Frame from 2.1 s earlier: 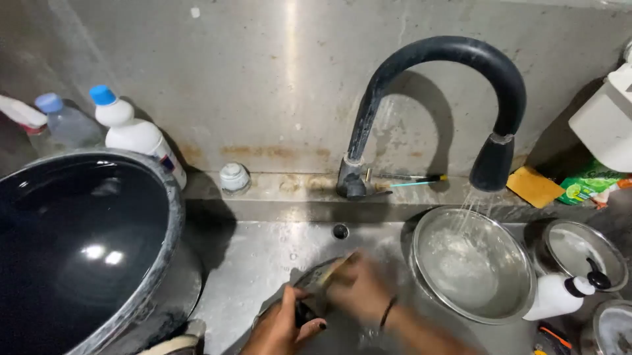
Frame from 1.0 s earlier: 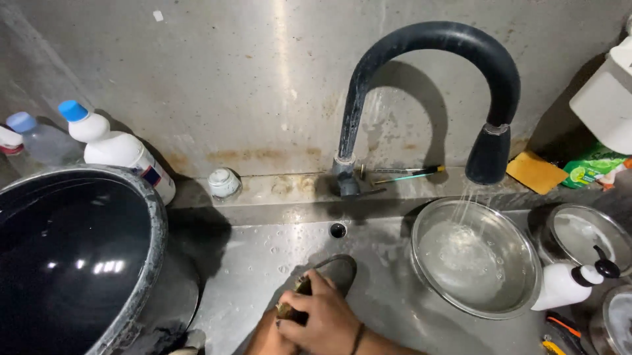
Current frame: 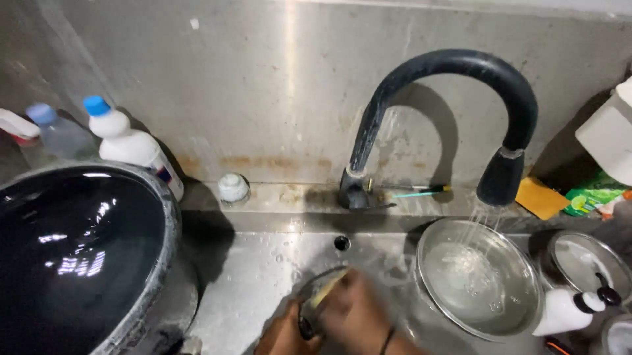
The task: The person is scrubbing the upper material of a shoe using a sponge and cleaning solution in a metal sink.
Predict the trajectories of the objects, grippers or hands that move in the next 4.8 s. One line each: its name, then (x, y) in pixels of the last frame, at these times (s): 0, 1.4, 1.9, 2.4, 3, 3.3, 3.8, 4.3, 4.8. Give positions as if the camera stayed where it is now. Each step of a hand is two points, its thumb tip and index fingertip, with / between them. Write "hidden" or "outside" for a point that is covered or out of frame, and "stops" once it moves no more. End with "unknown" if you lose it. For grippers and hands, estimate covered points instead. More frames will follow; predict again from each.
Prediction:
wet dark gray sneaker: (311, 304) (322, 306) (324, 309) (314, 307) (325, 304) (327, 308) (314, 321) stops
yellow and brown scrub brush: (328, 290) (350, 275) (348, 272) (335, 285) (358, 272) (348, 269) (467, 275) (339, 275) (332, 278)
left hand: (323, 335)/(302, 300) (327, 337)/(308, 300) (325, 337)/(305, 297) (326, 333)/(310, 294) (325, 335)/(304, 301) (332, 340)/(305, 309) outside/(289, 304) (312, 354)/(289, 319) (314, 354)/(289, 318)
right hand: (324, 303)/(329, 297) (343, 285)/(347, 273) (339, 271)/(347, 262) (326, 295)/(339, 271) (352, 275)/(356, 262) (340, 271)/(341, 260) (457, 283)/(461, 267) (330, 293)/(338, 268) (327, 286)/(335, 285)

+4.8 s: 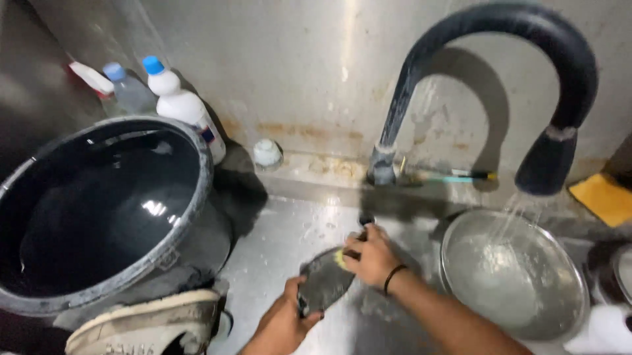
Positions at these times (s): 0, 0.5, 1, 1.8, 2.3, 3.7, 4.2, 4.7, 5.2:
wet dark gray sneaker: (323, 284) (314, 283) (323, 280) (322, 277) (313, 292) (318, 299) (318, 280) (324, 263) (336, 248)
yellow and brown scrub brush: (351, 250) (309, 285) (485, 255) (360, 226) (454, 252) (437, 236) (327, 292) (334, 246) (337, 254)
left hand: (321, 314)/(304, 279) (321, 316)/(304, 286) (320, 312)/(304, 277) (316, 302)/(305, 274) (336, 261)/(327, 264) (313, 262)/(318, 271) (309, 316)/(311, 314) (329, 267)/(335, 243) (327, 270)/(326, 246)
right hand: (344, 257)/(353, 258) (306, 291)/(306, 277) (469, 256)/(481, 245) (349, 246)/(349, 240) (450, 257)/(454, 243) (426, 244)/(428, 228) (326, 314)/(323, 294) (329, 270)/(326, 249) (326, 277)/(326, 259)

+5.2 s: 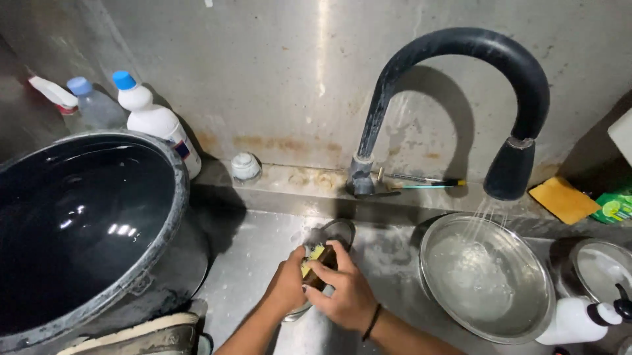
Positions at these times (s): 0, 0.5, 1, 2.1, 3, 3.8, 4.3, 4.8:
wet dark gray sneaker: (318, 258) (319, 268) (320, 269) (331, 258) (324, 277) (329, 272) (322, 283) (330, 269)
yellow and brown scrub brush: (319, 264) (342, 244) (433, 258) (327, 272) (349, 251) (473, 259) (340, 250) (373, 247)
left hand: (310, 281)/(308, 257) (316, 271)/(321, 259) (315, 260)/(316, 273) (313, 264)/(315, 273) (318, 265)/(314, 272) (317, 267)/(319, 279) (315, 271)/(306, 285) (315, 265)/(298, 283)
right hand: (309, 289)/(309, 271) (336, 255)/(338, 234) (425, 272)/(428, 252) (318, 298)/(316, 278) (342, 259)/(346, 245) (458, 266)/(475, 252) (335, 266)/(336, 249) (362, 265)/(367, 248)

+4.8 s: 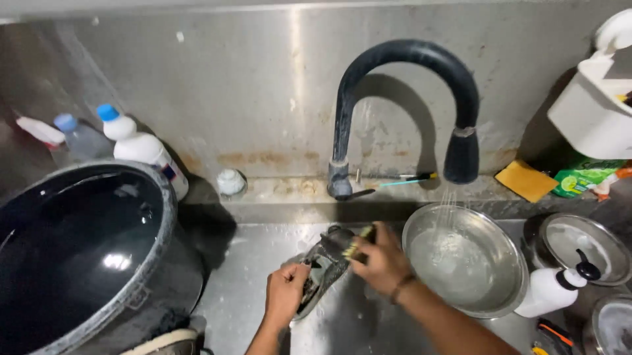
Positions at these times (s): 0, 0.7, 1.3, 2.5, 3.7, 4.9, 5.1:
wet dark gray sneaker: (321, 268) (316, 319) (309, 325) (305, 291) (352, 285) (345, 287) (348, 276)
yellow and brown scrub brush: (359, 244) (319, 284) (308, 290) (323, 270) (323, 311) (446, 260) (337, 303)
left hand: (307, 267)/(291, 284) (298, 302)/(316, 291) (296, 300)/(314, 300) (321, 308)/(318, 294) (314, 278)/(311, 294) (333, 275)/(314, 294) (324, 281)/(329, 288)
right hand: (351, 262)/(354, 245) (322, 294)/(317, 275) (304, 307)/(301, 289) (322, 291)/(323, 276) (322, 342)/(323, 304) (438, 269)/(457, 251) (332, 330)/(335, 298)

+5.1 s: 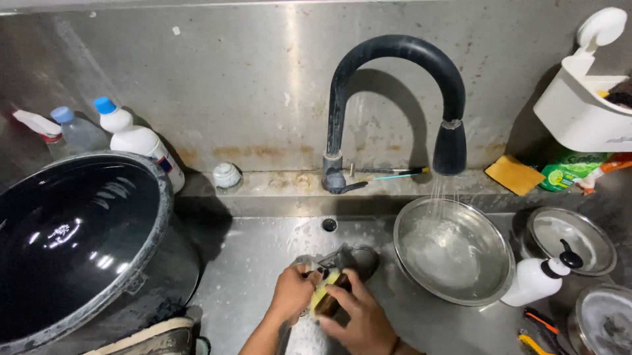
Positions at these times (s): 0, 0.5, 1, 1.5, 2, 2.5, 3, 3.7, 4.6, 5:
wet dark gray sneaker: (340, 267) (334, 266) (313, 278) (298, 270) (320, 279) (285, 279) (291, 276) (302, 278) (314, 277) (325, 286)
yellow and brown scrub brush: (329, 293) (319, 290) (413, 239) (344, 262) (384, 239) (324, 276) (318, 279) (329, 277) (374, 237) (372, 265)
left hand: (317, 272)/(322, 279) (311, 271)/(317, 275) (305, 277)/(296, 284) (319, 285)/(319, 271) (293, 290)/(321, 280) (315, 294)/(310, 271) (303, 295)/(306, 268) (315, 295)/(317, 265) (314, 290)/(312, 267) (326, 276)/(323, 253)
right hand: (324, 319)/(327, 288) (314, 315)/(313, 283) (399, 250)/(406, 241) (336, 266)/(338, 252) (377, 245)/(381, 233) (318, 286)/(315, 273) (319, 306)/(307, 278) (327, 294)/(329, 283) (361, 253)/(366, 236) (368, 281)/(373, 262)

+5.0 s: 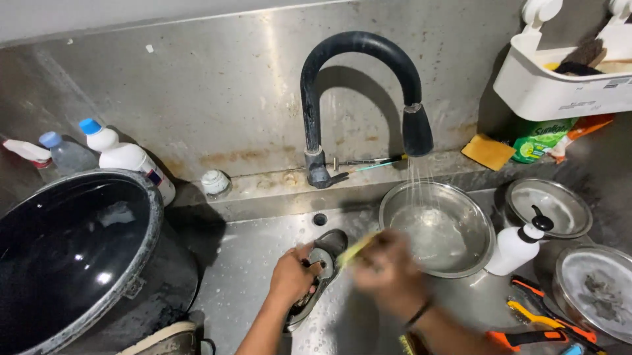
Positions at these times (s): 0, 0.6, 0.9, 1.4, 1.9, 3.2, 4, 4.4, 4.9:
wet dark gray sneaker: (318, 275) (311, 275) (314, 272) (309, 281) (306, 285) (260, 285) (306, 271) (308, 279) (303, 280)
yellow and brown scrub brush: (359, 250) (328, 251) (354, 237) (320, 264) (315, 264) (305, 258) (424, 231) (323, 246) (319, 243)
left hand: (317, 266)/(313, 244) (305, 254)/(309, 259) (304, 255)/(305, 262) (312, 255)/(308, 265) (307, 254)/(304, 261) (302, 281)/(280, 240) (306, 279)/(301, 245) (305, 291)/(299, 265) (291, 292)/(287, 242)
right hand: (357, 266)/(360, 248) (325, 265)/(330, 242) (348, 249)/(350, 235) (318, 274)/(320, 253) (317, 271)/(317, 251) (303, 267)/(301, 259) (413, 228)/(428, 219) (314, 250)/(323, 234) (310, 259)/(319, 245)

